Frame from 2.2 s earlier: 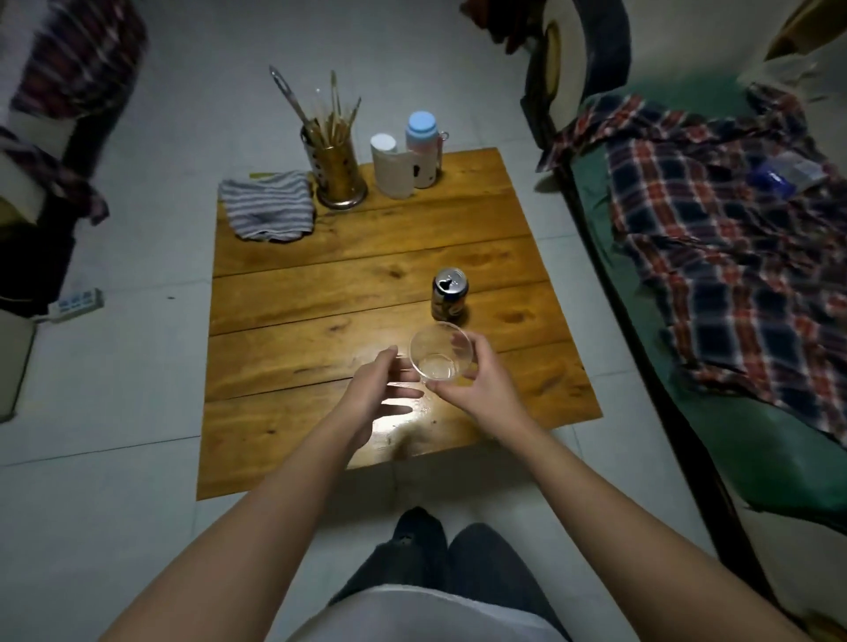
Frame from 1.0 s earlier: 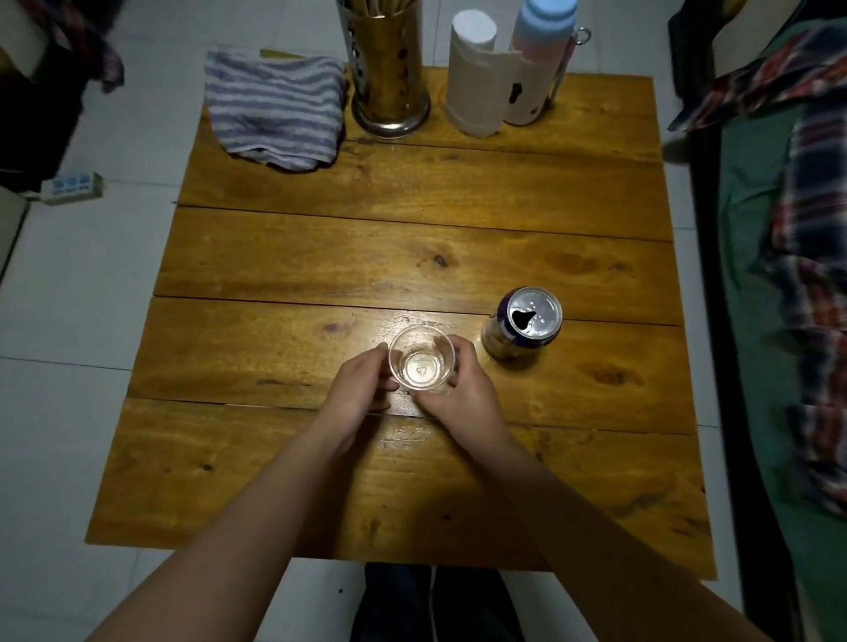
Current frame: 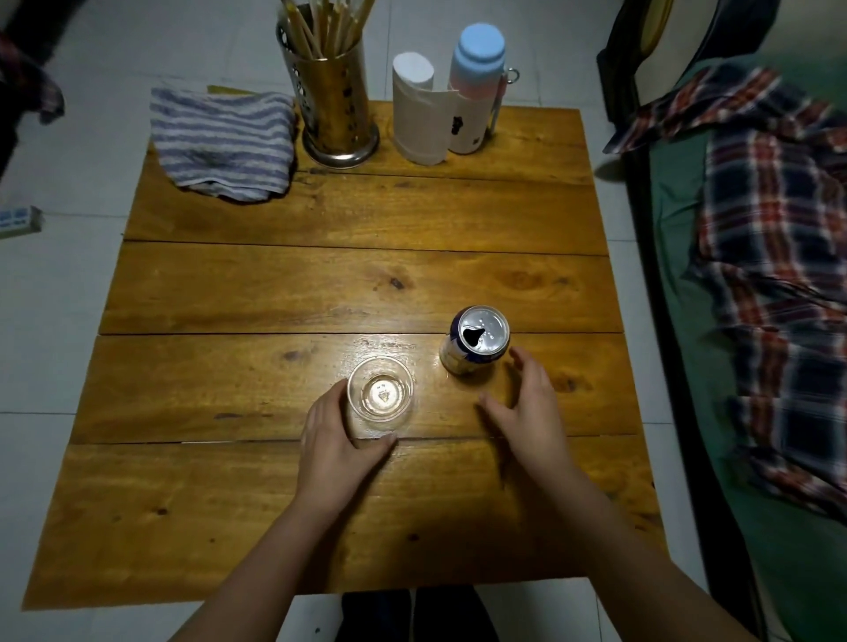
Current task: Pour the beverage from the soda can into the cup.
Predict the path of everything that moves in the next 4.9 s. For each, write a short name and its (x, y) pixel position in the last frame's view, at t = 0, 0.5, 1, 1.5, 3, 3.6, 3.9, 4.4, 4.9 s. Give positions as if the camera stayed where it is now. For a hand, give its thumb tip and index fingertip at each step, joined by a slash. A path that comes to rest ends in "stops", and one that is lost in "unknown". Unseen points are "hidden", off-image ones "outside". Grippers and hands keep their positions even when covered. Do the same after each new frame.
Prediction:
clear plastic cup: (381, 392) (382, 385) (375, 330) (396, 275) (437, 288) (425, 295) (419, 292) (415, 293) (411, 292)
blue Pepsi can: (476, 340) (477, 339) (510, 293) (614, 166) (742, 67) (712, 82) (702, 79) (695, 84) (688, 77)
left hand: (395, 437)/(351, 379) (416, 408)/(366, 360) (408, 358)/(358, 297) (436, 322)/(375, 196) (484, 359)/(395, 171) (472, 369)/(376, 184) (468, 368)/(374, 190) (464, 362)/(370, 184) (461, 360)/(367, 186)
right hand: (478, 394)/(509, 343) (451, 366)/(492, 317) (479, 336)/(536, 264) (564, 265)/(647, 55) unknown

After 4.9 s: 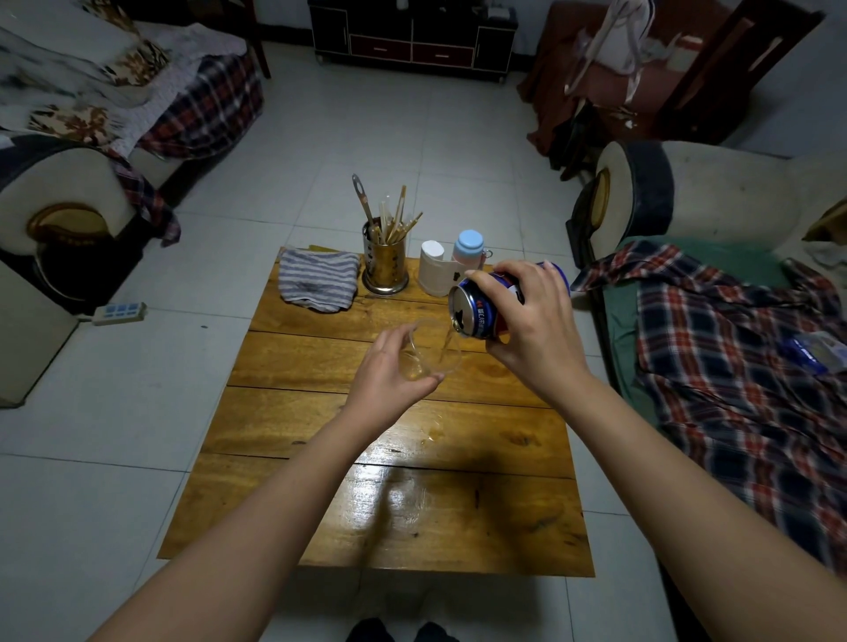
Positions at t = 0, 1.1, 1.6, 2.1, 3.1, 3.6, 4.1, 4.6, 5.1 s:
clear plastic cup: (430, 349) (430, 353) (431, 356) (431, 358) (399, 374) (399, 389) stops
blue Pepsi can: (492, 303) (493, 297) (492, 300) (490, 302) (498, 359) (493, 384) (484, 396) (479, 389) (493, 375)
left hand: (444, 371)/(419, 318) (447, 370)/(420, 317) (448, 374)/(421, 321) (448, 375)/(422, 322) (420, 387)/(388, 353) (416, 403)/(389, 375) (408, 406)/(383, 379) (404, 412)/(382, 383) (384, 410)/(394, 417)
right hand: (490, 337)/(477, 267) (495, 326)/(479, 261) (493, 328)/(477, 265) (493, 330)/(474, 267) (476, 380)/(505, 330) (470, 396)/(505, 359) (464, 407)/(497, 376) (459, 402)/(494, 368) (467, 395)/(508, 343)

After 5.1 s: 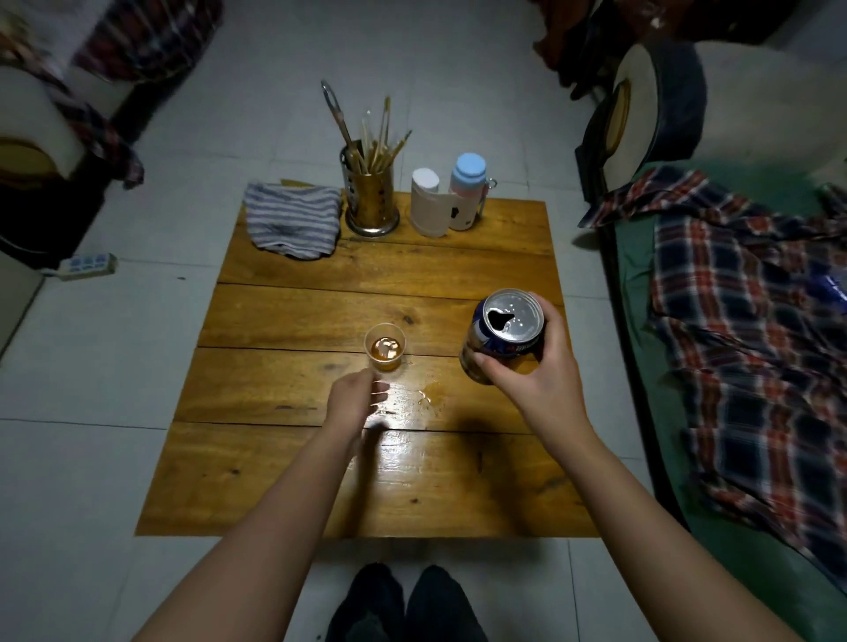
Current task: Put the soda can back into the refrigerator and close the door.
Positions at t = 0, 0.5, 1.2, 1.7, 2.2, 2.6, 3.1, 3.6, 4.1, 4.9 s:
blue Pepsi can: (503, 335) (486, 355) (191, 545) outside hidden hidden hidden hidden hidden hidden
left hand: (372, 373)/(385, 381) (398, 365)/(440, 383) (154, 570)/(222, 544) outside unknown
right hand: (471, 360)/(522, 293) (449, 399)/(493, 299) (181, 613)/(164, 486) outside unknown

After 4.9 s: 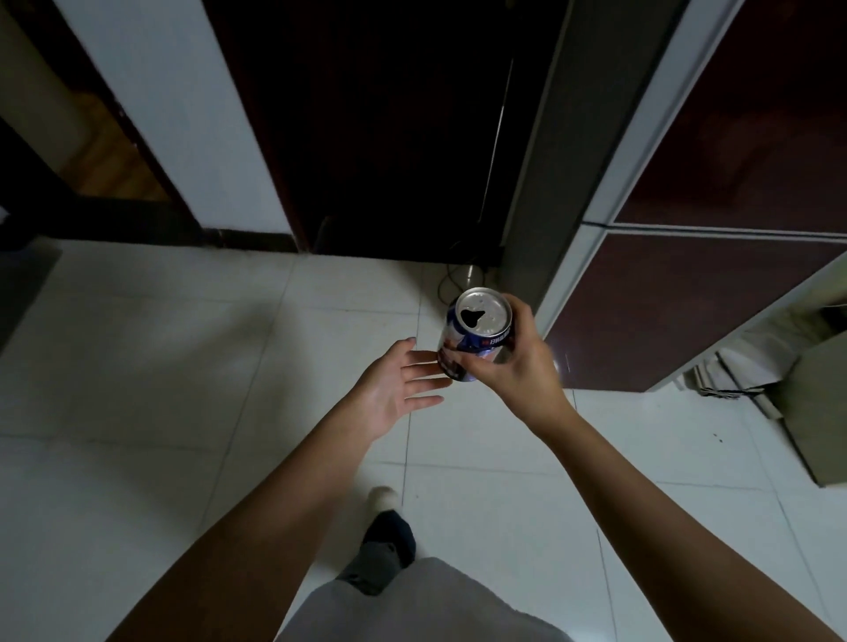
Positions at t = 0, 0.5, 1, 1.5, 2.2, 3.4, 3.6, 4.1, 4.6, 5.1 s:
blue Pepsi can: (476, 332) (473, 229) (584, 203) (674, 177) (695, 156) (776, 287) (816, 326) outside outside outside
maroon upper refrigerator door: (748, 119) (748, 119) (748, 119) (748, 119) outside outside outside outside outside outside
left hand: (416, 342)/(441, 358) (425, 245)/(445, 263) (521, 220)/(544, 240) (600, 191)/(606, 202) (634, 143)/(617, 151) (707, 242)/(692, 239) (739, 281)/(731, 269) (828, 378)/outside outside (823, 349)/outside
right hand: (449, 357)/(486, 297) (448, 242)/(489, 206) (554, 218)/(606, 176) (640, 190)/(701, 151) (660, 161)/(731, 135) (737, 287)/(826, 269) (774, 328)/outside outside outside outside

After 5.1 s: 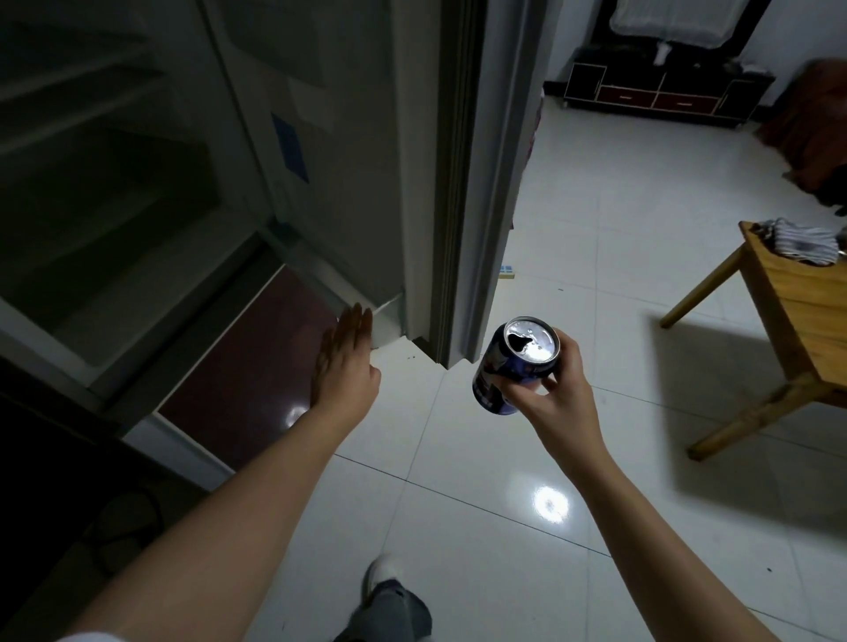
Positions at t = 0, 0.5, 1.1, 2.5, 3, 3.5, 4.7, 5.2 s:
blue Pepsi can: (516, 364) (521, 300) (549, 252) outside outside outside outside outside
maroon upper refrigerator door: (371, 165) (389, 117) (402, 85) outside outside outside outside outside
left hand: (368, 356)/(360, 302) (409, 322)/(435, 281) (455, 284)/(471, 242) outside/(449, 14) outside (399, 11)/outside (437, 60)/outside (435, 63)/outside
right hand: (497, 383)/(529, 330) (505, 321)/(538, 275) (533, 268)/(565, 227) outside outside outside (593, 60)/(641, 8) (534, 96)/(595, 40)

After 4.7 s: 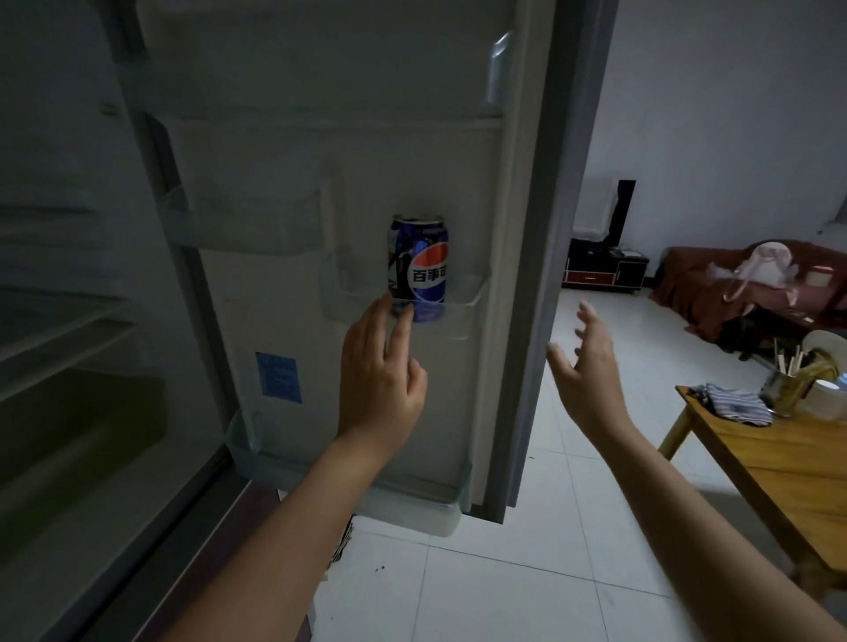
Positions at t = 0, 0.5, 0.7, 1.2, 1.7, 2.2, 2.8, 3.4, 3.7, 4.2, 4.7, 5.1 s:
maroon upper refrigerator door: (360, 238) (360, 237) (357, 243) (371, 263) (343, 319) (278, 407) (10, 474) outside outside outside outside outside
left hand: (408, 354)/(405, 306) (408, 361)/(398, 307) (410, 368)/(397, 305) (377, 397)/(333, 333) (313, 501)/(250, 440) outside outside outside outside outside outside outside
right hand: (545, 341)/(574, 302) (498, 365)/(540, 317) (498, 378)/(539, 324) (502, 440)/(530, 368) (488, 464)/(489, 397) (357, 575)/(371, 465) outside/(4, 619) outside outside outside outside outside

